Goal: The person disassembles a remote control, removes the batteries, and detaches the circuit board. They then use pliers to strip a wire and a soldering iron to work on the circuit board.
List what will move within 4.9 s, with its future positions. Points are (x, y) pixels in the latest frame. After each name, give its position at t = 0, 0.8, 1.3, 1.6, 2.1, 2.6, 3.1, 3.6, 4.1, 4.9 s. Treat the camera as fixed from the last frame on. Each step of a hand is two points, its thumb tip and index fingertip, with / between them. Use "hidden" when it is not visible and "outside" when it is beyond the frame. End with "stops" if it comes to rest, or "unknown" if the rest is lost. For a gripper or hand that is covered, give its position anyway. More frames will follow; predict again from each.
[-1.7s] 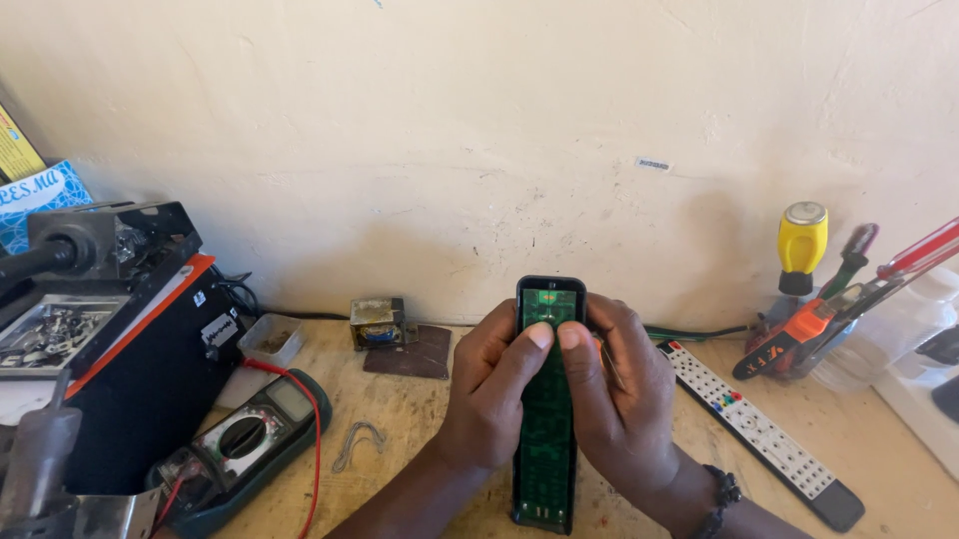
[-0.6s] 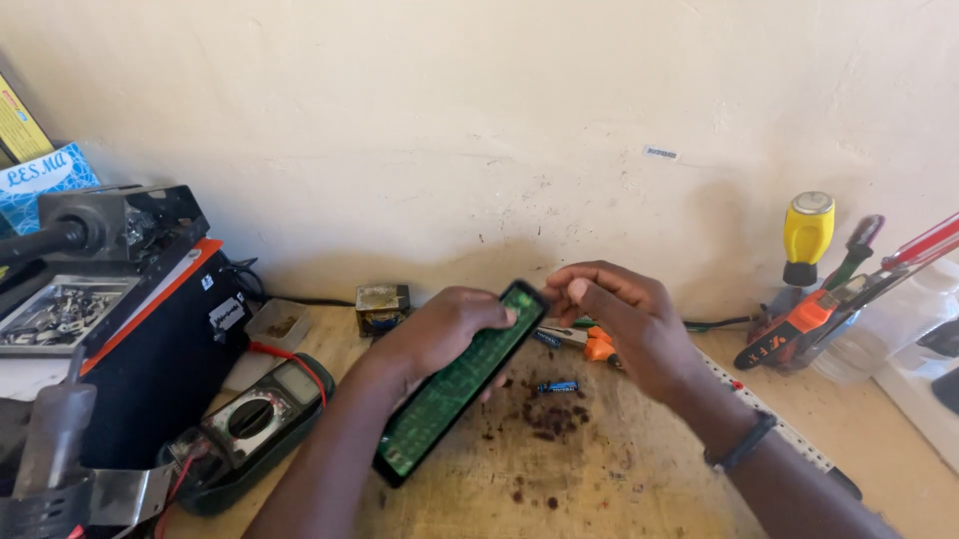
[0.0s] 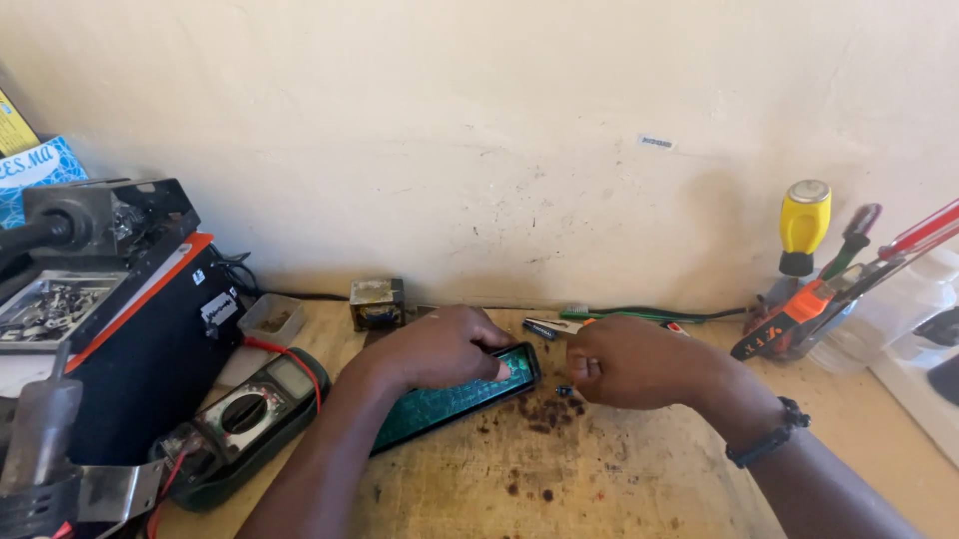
green circuit board: (442, 403) (449, 394) (450, 393) (448, 395) (444, 395) (449, 418) (446, 418) (465, 353) (422, 295) (432, 302)
black remote back casing: (447, 413) (452, 402) (453, 401) (451, 402) (447, 404) (452, 425) (451, 426) (465, 356) (422, 296) (433, 301)
left hand: (508, 366)/(516, 353) (506, 372)/(520, 350) (509, 374)/(517, 349) (512, 375)/(520, 350) (502, 389)/(499, 358) (521, 410)/(505, 342) (539, 396)/(522, 344) (512, 289)/(512, 251) (338, 214)/(405, 218) (347, 219)/(412, 225)
right hand: (578, 376)/(582, 376) (573, 360)/(567, 368) (539, 356)/(526, 358) (533, 360)/(523, 366) (529, 397)/(516, 346) (534, 383)/(525, 348) (536, 347)/(525, 327) (542, 318)/(537, 288) (496, 362)/(480, 343) (490, 372)/(492, 353)

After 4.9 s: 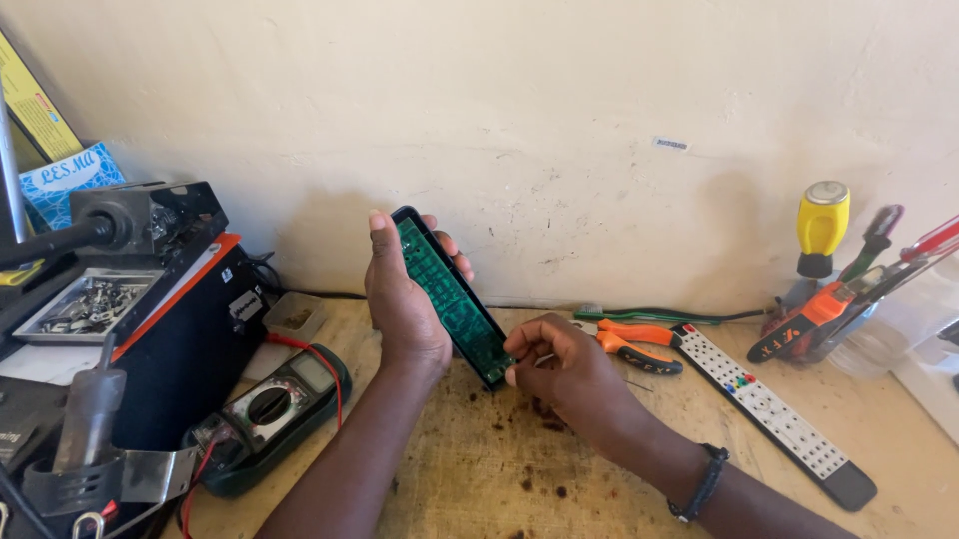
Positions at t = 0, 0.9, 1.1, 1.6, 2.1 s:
green circuit board: (453, 301) (471, 306) (545, 235) (557, 232) (540, 249)
black remote back casing: (456, 299) (422, 295) (420, 286) (568, 378) (719, 454)
left hand: (373, 220)/(434, 226) (338, 201)/(400, 205) (350, 206)/(391, 210) (546, 286)/(549, 287) (526, 263)/(547, 255)
right hand: (508, 370)/(510, 352) (540, 341)/(531, 326) (580, 306)/(564, 286) (599, 293)/(584, 285) (593, 301)/(580, 289)

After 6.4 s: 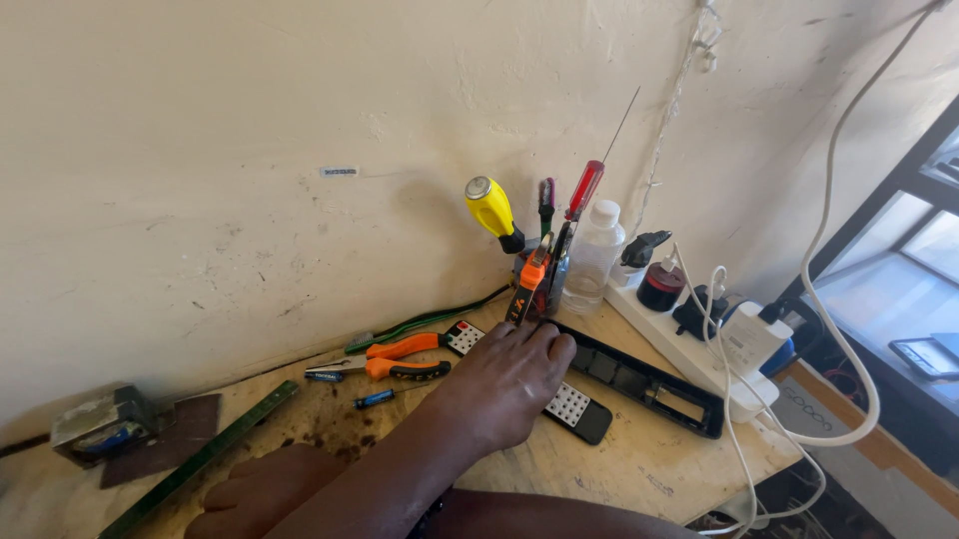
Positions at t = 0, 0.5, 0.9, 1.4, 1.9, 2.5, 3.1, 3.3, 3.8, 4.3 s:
remote front panel with white keypad: (551, 395) (549, 399) (613, 363) (651, 386) (641, 381) stops
orange-handled pliers: (384, 359) (384, 359) (384, 359) (384, 359) (384, 367) (372, 332) (604, 330) (608, 334) (593, 411) (590, 424)
left hand: (510, 392)/(560, 365) (516, 398)/(560, 367) (592, 370)/(626, 349) (602, 373)/(622, 362) (342, 357)/(353, 349) (362, 366)/(365, 368) (555, 343)/(572, 334) (555, 335)/(577, 330) (564, 385)/(592, 388) (275, 298)/(289, 285)

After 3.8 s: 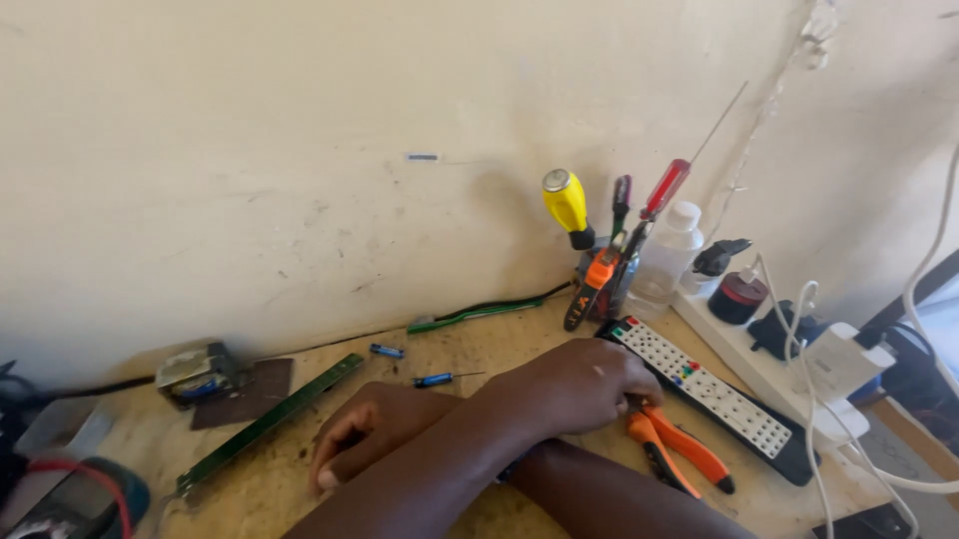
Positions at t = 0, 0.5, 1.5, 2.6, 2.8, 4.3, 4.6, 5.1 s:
green circuit board: (271, 424) (271, 424) (271, 424) (271, 424) (271, 424) (277, 523) (179, 485) (189, 483)
orange-handled pliers: (659, 431) (660, 445) (660, 445) (725, 453) (668, 325) (398, 442) (389, 446) (403, 424)
left hand: (626, 399)/(657, 407) (356, 283)/(370, 271) (413, 289)/(430, 312) (692, 485)/(696, 439) (623, 385)/(655, 306) (349, 393)/(372, 388) (286, 344)/(330, 359) (293, 355)/(322, 359)
right hand: (410, 423)/(373, 433) (368, 389)/(360, 386) (401, 328)/(401, 326) (384, 350)/(376, 362) (406, 341)/(391, 349) (377, 362)/(367, 364) (361, 446)/(354, 414) (373, 384)/(386, 371)

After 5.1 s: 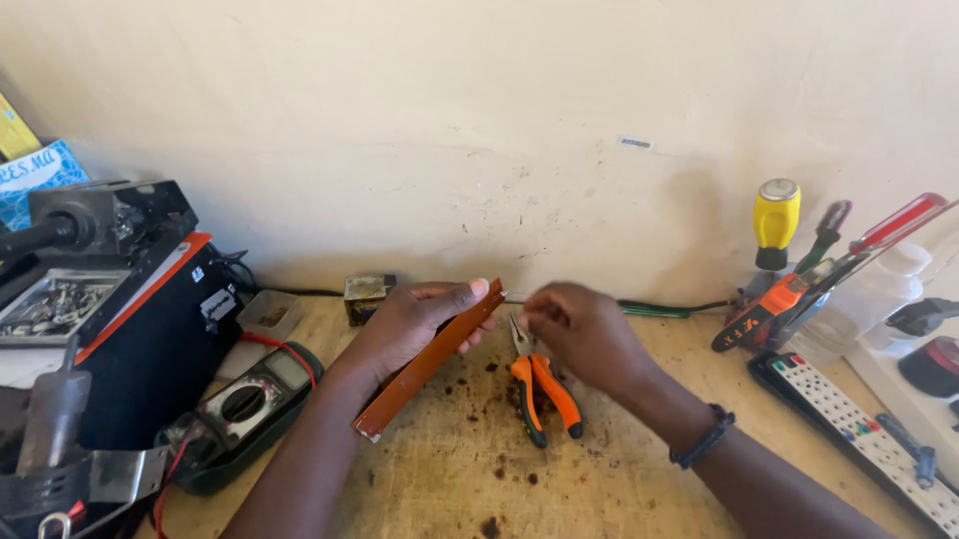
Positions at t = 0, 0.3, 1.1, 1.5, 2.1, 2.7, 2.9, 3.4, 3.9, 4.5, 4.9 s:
green circuit board: (430, 359) (445, 376) (525, 326) (530, 334) (495, 345) (529, 342) (531, 341) (368, 350) (347, 370) (513, 345) (519, 343)
black soldering iron: (33, 238) (33, 238) (33, 238) (33, 238) (33, 238) (33, 238) (33, 238) (33, 238) outside (616, 227) (619, 276)
left hand: (482, 288)/(490, 301) (506, 305)/(513, 315) (521, 332)/(528, 317) (521, 339)/(529, 332) (517, 358)/(521, 333) (513, 352)/(516, 344) (509, 353)/(516, 348) (500, 342)/(498, 335) (454, 320)/(457, 296) (510, 362)/(506, 352) (507, 358)/(506, 353)
right hand: (520, 337)/(529, 329) (523, 314)/(515, 297) (545, 317)/(536, 301) (547, 324)/(536, 312) (545, 325)/(533, 314) (548, 325)/(536, 317) (549, 322)/(534, 317) (445, 256)/(427, 248) outside (644, 184)/(636, 192) (615, 252)/(624, 249)

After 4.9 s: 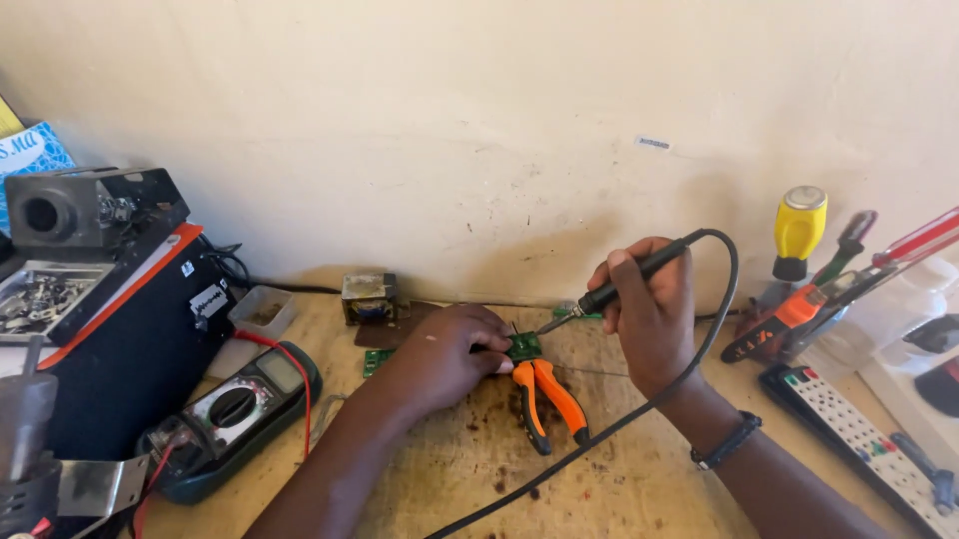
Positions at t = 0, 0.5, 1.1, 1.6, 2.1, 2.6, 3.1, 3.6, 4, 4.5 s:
black soldering iron: (626, 279) (623, 285) (622, 290) stops
right hand: (624, 254)/(633, 251) (620, 265)/(625, 259) (613, 270)/(620, 264) (610, 276)/(615, 269) (606, 278)/(611, 273) (608, 276)/(613, 271) (607, 277)/(613, 272) (619, 272)/(626, 267) stops

